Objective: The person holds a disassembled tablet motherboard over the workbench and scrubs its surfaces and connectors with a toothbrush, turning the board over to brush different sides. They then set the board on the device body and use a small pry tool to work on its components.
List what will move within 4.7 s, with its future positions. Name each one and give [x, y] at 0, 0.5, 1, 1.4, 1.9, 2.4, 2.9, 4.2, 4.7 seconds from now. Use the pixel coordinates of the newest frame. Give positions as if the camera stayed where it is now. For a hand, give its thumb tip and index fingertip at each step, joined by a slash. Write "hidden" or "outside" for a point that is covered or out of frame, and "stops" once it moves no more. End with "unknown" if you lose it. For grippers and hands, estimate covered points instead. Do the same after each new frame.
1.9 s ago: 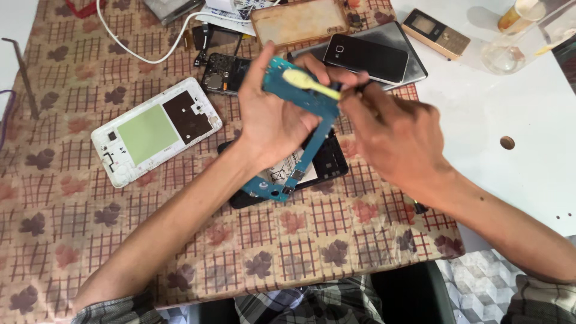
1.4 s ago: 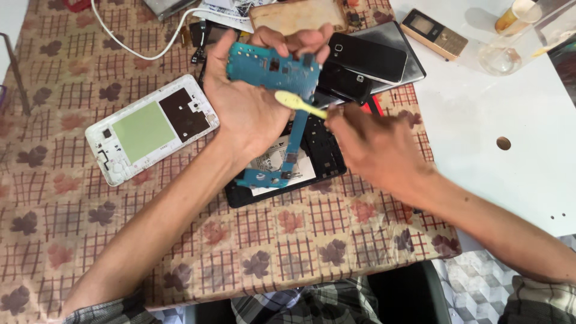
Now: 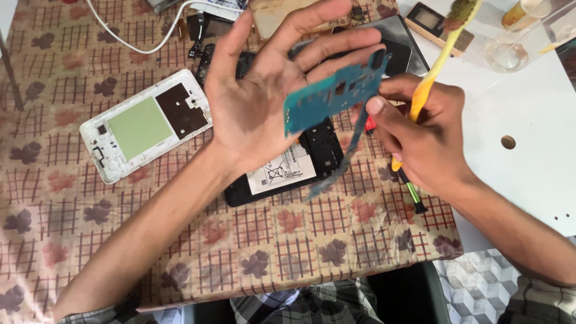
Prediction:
blue tablet motherboard: [356, 110] [347, 105] [325, 139] [318, 133] [318, 121] [338, 92] [348, 85] [329, 44] [276, 115]
yellow toothbrush: [426, 86] [436, 72] [428, 159] [384, 146] [381, 145] [351, 109] [350, 110] [498, 47] [406, 85]
left hand: [247, 21]/[335, 19] [349, 98]/[377, 50] [317, 66]/[386, 84] [331, 95]/[373, 95] [317, 78]/[348, 120] [291, 70]/[349, 97] [284, 74]/[345, 88] [243, 46]/[295, 86] [253, 30]/[342, 54]
right hand: [371, 105]/[362, 101] [368, 93]/[382, 85] [365, 126]/[365, 122] [342, 142]/[354, 112] [351, 111]/[359, 98] [353, 112]/[375, 119] [348, 118]/[381, 125] [443, 46]/[444, 56] [353, 106]/[359, 96]

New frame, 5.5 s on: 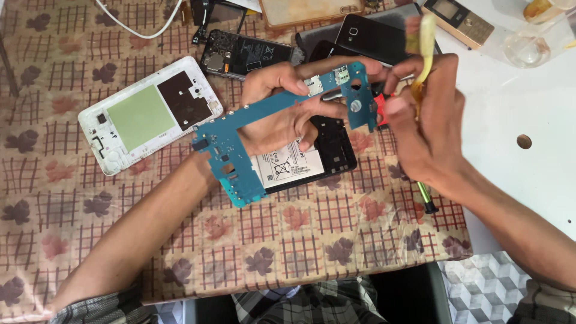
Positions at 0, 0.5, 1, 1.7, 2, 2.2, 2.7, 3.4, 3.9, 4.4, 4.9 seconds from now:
blue tablet motherboard: [270, 106] [265, 108] [265, 113] [258, 111] [225, 86] [233, 96] [208, 81] [264, 116] [269, 118] [316, 111] [306, 99]
yellow toothbrush: [423, 72] [374, 91] [364, 104] [381, 81] [368, 90] [382, 81] [362, 89] [380, 69] [417, 76] [474, 90] [400, 82]
left hand: [301, 85]/[361, 70] [299, 85]/[343, 76] [305, 99]/[335, 102] [291, 98]/[348, 83] [257, 66]/[325, 14] [265, 77]/[335, 25] [237, 60]/outside [283, 94]/[329, 31] [287, 102]/[336, 26] [348, 95]/[365, 56] [346, 74]/[345, 57]
right hand: [397, 84]/[403, 72] [378, 90]/[383, 96] [369, 101]/[376, 99] [385, 83]/[393, 82] [380, 89]/[382, 88] [383, 80]/[388, 85] [368, 83]/[372, 90] [381, 77]/[392, 92] [381, 90]/[370, 76] [394, 91]/[409, 65] [406, 97]/[378, 55]

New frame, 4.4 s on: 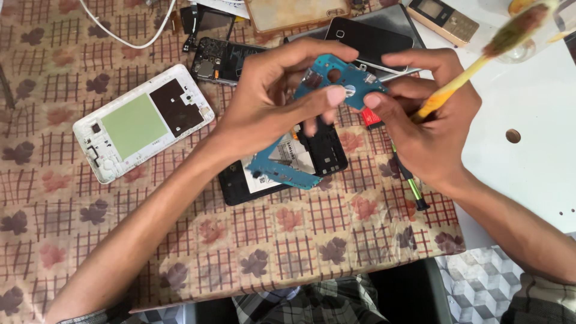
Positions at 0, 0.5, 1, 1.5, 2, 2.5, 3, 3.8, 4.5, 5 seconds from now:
blue tablet motherboard: [301, 112] [290, 101] [285, 95] [270, 110] [278, 129] [241, 105] [244, 102] [237, 112] [301, 89] [344, 92]
yellow toothbrush: [453, 86] [382, 81] [431, 63] [374, 70] [358, 73] [351, 87] [338, 114] [312, 163] [354, 114] [398, 89]
left hand: [331, 96]/[345, 58] [328, 76]/[327, 59] [327, 64]/[327, 47] [286, 42]/[317, 33] [304, 63]/[328, 52] [252, 10]/[276, 16] outside/[256, 8] [182, 44]/[223, 49] [269, 49]/[314, 44] [270, 158]/[323, 51]
right hand: [377, 91]/[389, 65] [389, 95]/[359, 56] [444, 88]/[419, 62] [387, 77]/[359, 43] [371, 84]/[350, 51] [357, 93]/[342, 67] [347, 122]/[341, 128] [317, 175]/[303, 171] [326, 151]/[323, 144] [362, 106]/[383, 100]

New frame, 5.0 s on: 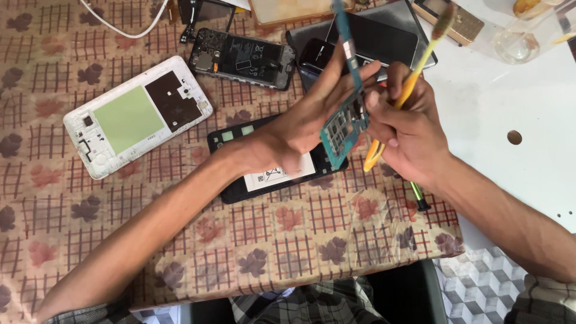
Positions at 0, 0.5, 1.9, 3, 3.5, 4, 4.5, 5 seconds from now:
blue tablet motherboard: [351, 90] [316, 94] [317, 103] [319, 121] [310, 118] [314, 120] [312, 117] [306, 113]
yellow toothbrush: [407, 88] [379, 95] [342, 115] [341, 123] [336, 131] [354, 116] [372, 96] [347, 117]
left hand: [277, 159]/[332, 46] [316, 72]/[349, 45] [289, 46]/[344, 31] [308, 61]/[360, 88] [291, 47]/[353, 75] [299, 56]/[358, 80] [290, 55]/[346, 69] [283, 56]/[345, 74]
right hand: [369, 105]/[391, 99] [345, 118]/[349, 107] [374, 118]/[361, 114] [360, 126]/[352, 126] [344, 135]/[348, 141] [373, 116]/[368, 112] [390, 93]/[385, 93] [356, 120]/[357, 127]

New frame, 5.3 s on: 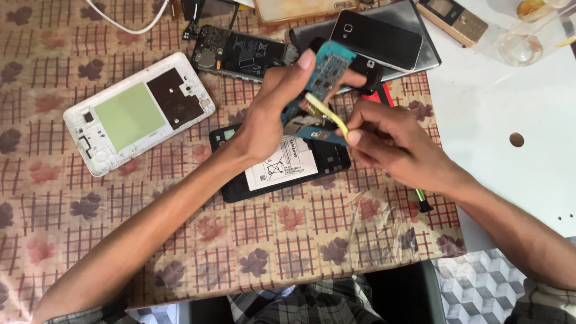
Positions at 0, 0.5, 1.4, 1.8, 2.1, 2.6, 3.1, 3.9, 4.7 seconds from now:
blue tablet motherboard: [315, 117] [318, 116] [318, 123] [308, 121] [308, 123] [317, 119] [317, 183] [296, 190] [279, 195]
yellow toothbrush: [345, 131] [349, 121] [347, 121] [339, 135] [343, 139] [402, 99] [349, 127] [341, 141] [331, 163]
left hand: [304, 58]/[357, 82] [304, 61]/[355, 86] [306, 53]/[338, 107] [287, 49]/[327, 97] [295, 53]/[327, 103] [300, 48]/[330, 73] [316, 83]/[325, 100] [289, 158]/[303, 140] [281, 161]/[293, 145]
right hand: [349, 136]/[358, 148] [356, 131]/[362, 135] [359, 131]/[361, 126] [344, 145]/[353, 150] [350, 147]/[361, 157] [357, 121]/[363, 103] [322, 152]/[339, 143] [325, 154]/[321, 145] [343, 153]/[310, 152]

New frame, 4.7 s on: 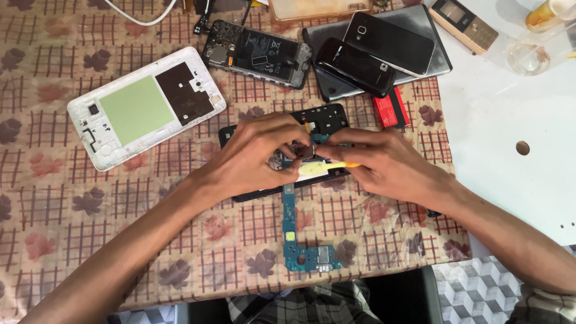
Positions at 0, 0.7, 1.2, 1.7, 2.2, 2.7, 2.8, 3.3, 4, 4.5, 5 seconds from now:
yellow toothbrush: [342, 166] [347, 167] [350, 163] [421, 136] [399, 143] [396, 141] [392, 140] [368, 149] [365, 137] [375, 147] [412, 141]
left hand: [292, 162]/[305, 146] [292, 167]/[307, 145] [293, 160]/[309, 144] [304, 163]/[313, 144] [304, 168]/[307, 163] [304, 169]/[306, 164] [305, 170]/[308, 163] [305, 164]/[308, 158] [311, 163]/[307, 157] [305, 164]/[307, 159] [306, 161]/[304, 159]
right hand: [354, 155]/[322, 154] [352, 162]/[320, 164] [344, 152]/[328, 153] [404, 134]/[388, 142] [377, 140]/[366, 151] [374, 136]/[370, 150] [368, 134]/[368, 150] [345, 145]/[371, 163] [343, 137]/[363, 148] [351, 143]/[364, 147] [385, 133]/[376, 139]

